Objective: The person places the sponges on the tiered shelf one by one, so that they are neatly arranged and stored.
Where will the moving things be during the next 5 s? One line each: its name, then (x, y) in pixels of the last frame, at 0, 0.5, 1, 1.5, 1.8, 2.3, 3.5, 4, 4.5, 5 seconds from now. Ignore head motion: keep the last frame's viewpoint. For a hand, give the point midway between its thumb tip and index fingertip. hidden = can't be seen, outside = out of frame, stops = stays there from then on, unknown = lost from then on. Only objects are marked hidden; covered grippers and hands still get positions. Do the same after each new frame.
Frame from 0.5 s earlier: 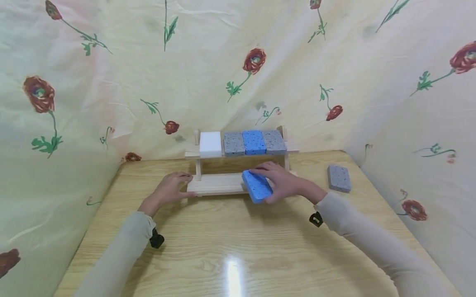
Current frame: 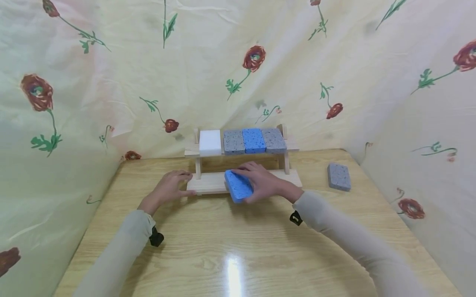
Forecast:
blue speckled sponge: (239, 186) (224, 184) (219, 182) stops
right hand: (245, 185) (230, 184) (224, 182) (221, 181) (221, 181) (239, 181) (339, 175) stops

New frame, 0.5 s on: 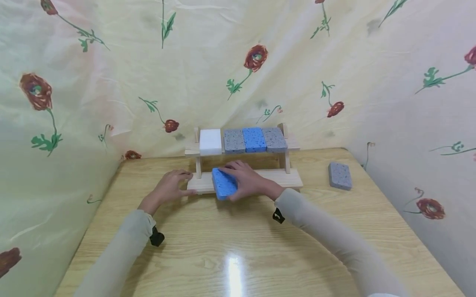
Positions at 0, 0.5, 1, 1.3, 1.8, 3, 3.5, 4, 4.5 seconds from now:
right hand: (230, 183) (224, 181) (222, 181) (222, 181) (240, 181) (340, 174) stops

